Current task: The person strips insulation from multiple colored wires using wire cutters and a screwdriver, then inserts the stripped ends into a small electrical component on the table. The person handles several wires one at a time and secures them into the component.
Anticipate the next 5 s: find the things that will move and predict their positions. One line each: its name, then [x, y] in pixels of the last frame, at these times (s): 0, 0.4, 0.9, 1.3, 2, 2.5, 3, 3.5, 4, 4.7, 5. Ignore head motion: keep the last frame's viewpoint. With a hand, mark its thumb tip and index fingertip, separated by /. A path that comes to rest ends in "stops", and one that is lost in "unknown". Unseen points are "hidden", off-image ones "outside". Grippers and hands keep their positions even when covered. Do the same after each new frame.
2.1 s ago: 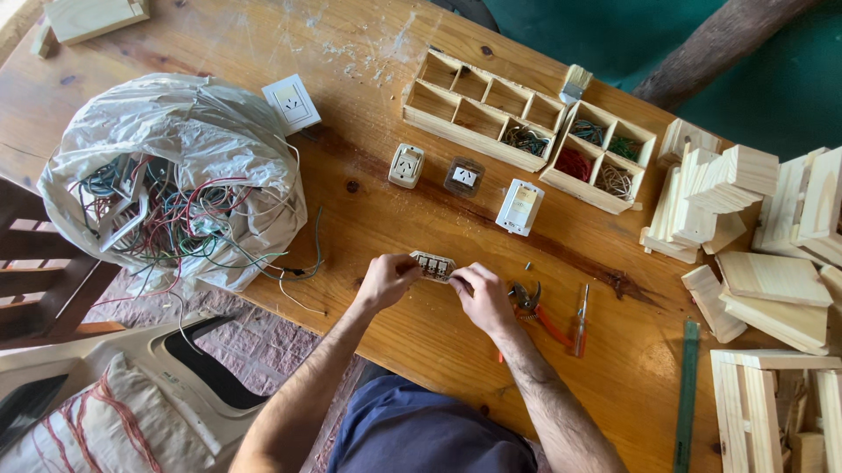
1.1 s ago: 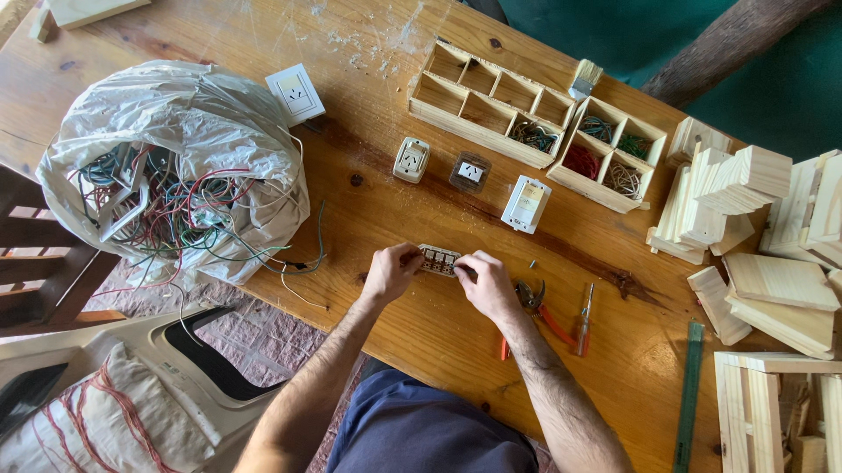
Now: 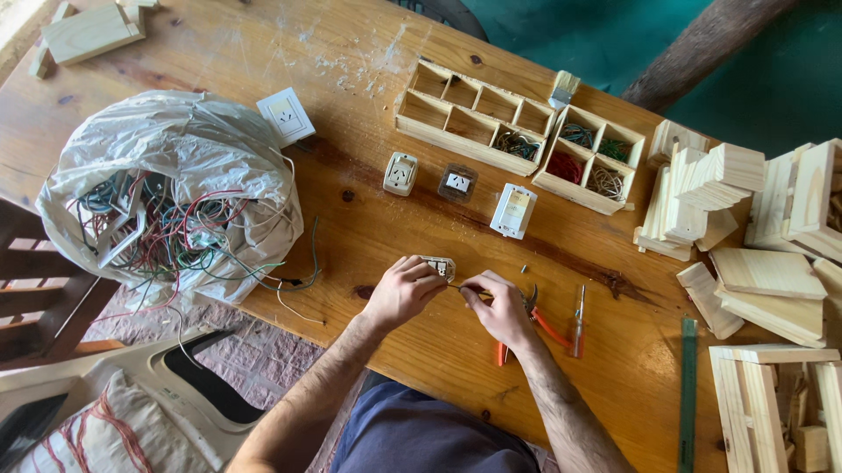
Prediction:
short dark wire with copper end: [460, 288] [479, 294] [509, 286] [504, 281] [495, 277] [497, 277] [496, 275] [491, 276] [487, 276] [482, 273] [481, 273]
orange-handled wire cutters: [531, 313] [531, 313] [531, 313] [531, 313] [525, 314] [527, 317] [523, 313] [516, 312] [511, 310] [505, 310] [504, 309]
left hand: [448, 284]/[444, 283] [464, 287]/[457, 285] [443, 274]/[438, 270] [494, 290]/[501, 286] [491, 287]/[492, 289] [493, 285]/[494, 288] [491, 281]/[491, 287] [485, 281]/[486, 287] [481, 281]/[484, 288] [472, 277]/[480, 281] [471, 276]/[477, 280]
right hand: [463, 290]/[460, 288] [489, 298]/[487, 295] [520, 298]/[516, 298] [497, 297]/[495, 290] [514, 333]/[545, 312] [517, 328]/[517, 315] [512, 324]/[515, 311] [508, 320]/[509, 307] [509, 325]/[507, 309] [502, 324]/[501, 309] [500, 323]/[500, 310]

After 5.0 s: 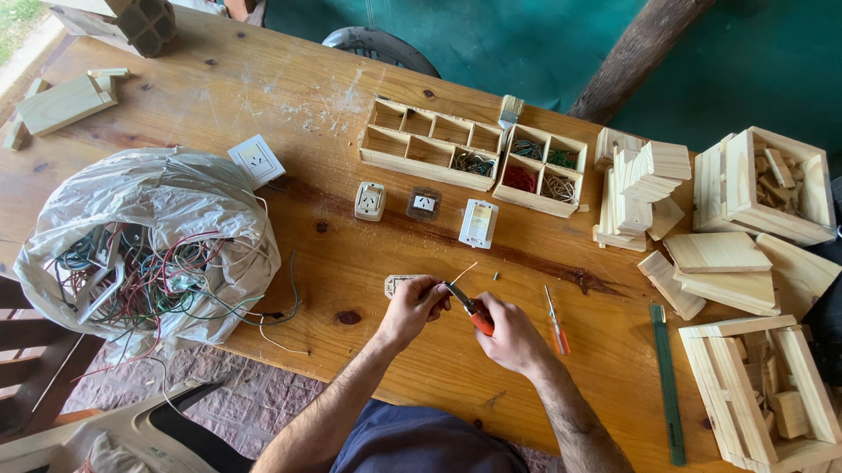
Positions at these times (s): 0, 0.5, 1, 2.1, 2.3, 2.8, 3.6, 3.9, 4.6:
left hand: [444, 286]/[451, 290] [453, 294]/[448, 287] [443, 289]/[448, 292] [450, 287]/[446, 284] [449, 287]/[448, 290] [456, 298]/[456, 298] [450, 296]/[454, 311] [450, 294]/[448, 288] [452, 289]/[447, 297]

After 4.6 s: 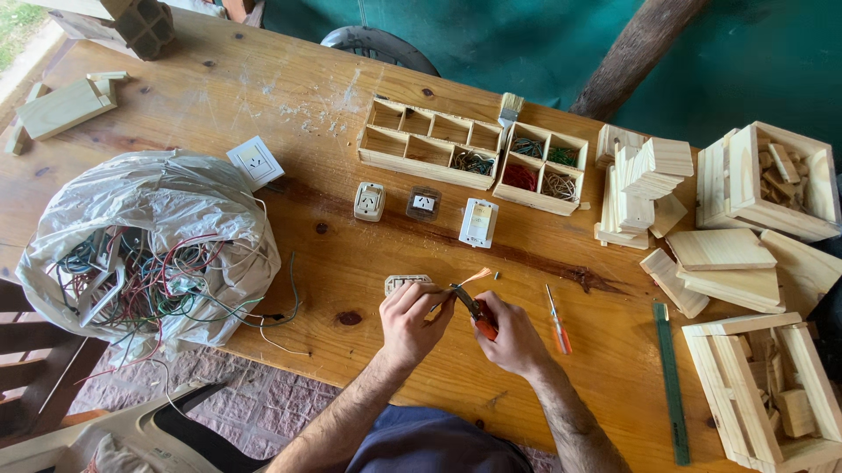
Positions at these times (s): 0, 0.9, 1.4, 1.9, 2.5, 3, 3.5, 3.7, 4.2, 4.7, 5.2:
left hand: [454, 291]/[448, 299] [451, 295]/[452, 305] [459, 297]/[455, 292] [450, 295]/[460, 306] [458, 297]/[455, 298] [453, 296]/[456, 297] [456, 295]/[447, 298] [453, 295]/[447, 298] [450, 288]/[458, 319] stops

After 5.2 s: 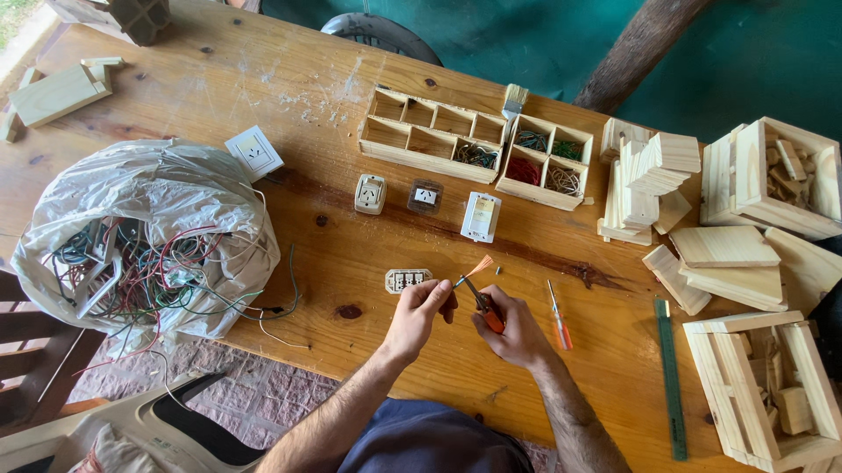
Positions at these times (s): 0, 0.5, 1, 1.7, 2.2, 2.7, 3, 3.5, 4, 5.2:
orange-handled wire cutters: [485, 307] [482, 308] [479, 308] [475, 311] [478, 305] [485, 301] [486, 301] [489, 299] [493, 294] [491, 290]
left hand: [450, 279]/[458, 308] [448, 279]/[456, 308] [450, 290]/[454, 286] [451, 290]/[451, 295] [451, 285]/[452, 292] [450, 285]/[450, 292] [447, 287]/[449, 292] [446, 289]/[449, 293] stops

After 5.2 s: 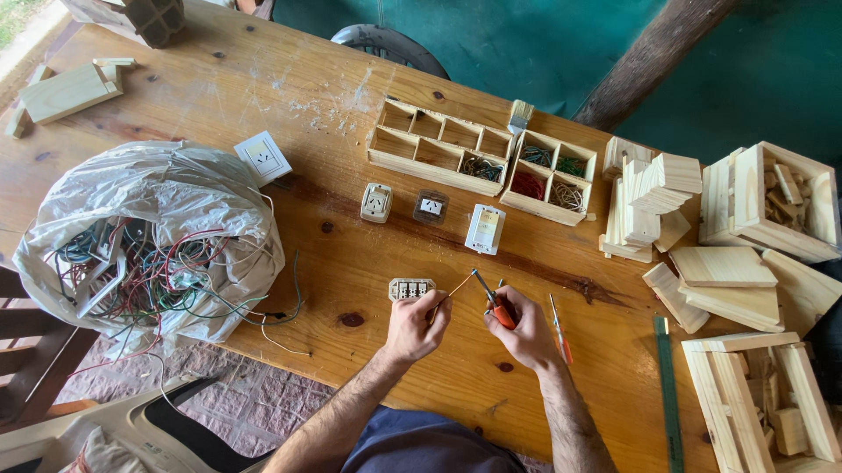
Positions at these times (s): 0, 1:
short dark wire with copper end: [458, 286] [425, 294]
orange-handled wire cutters: [495, 302] [565, 284]
left hand: [447, 302]/[449, 308] [417, 306]/[422, 308]
right hand: [485, 318]/[487, 312] [547, 301]/[547, 300]

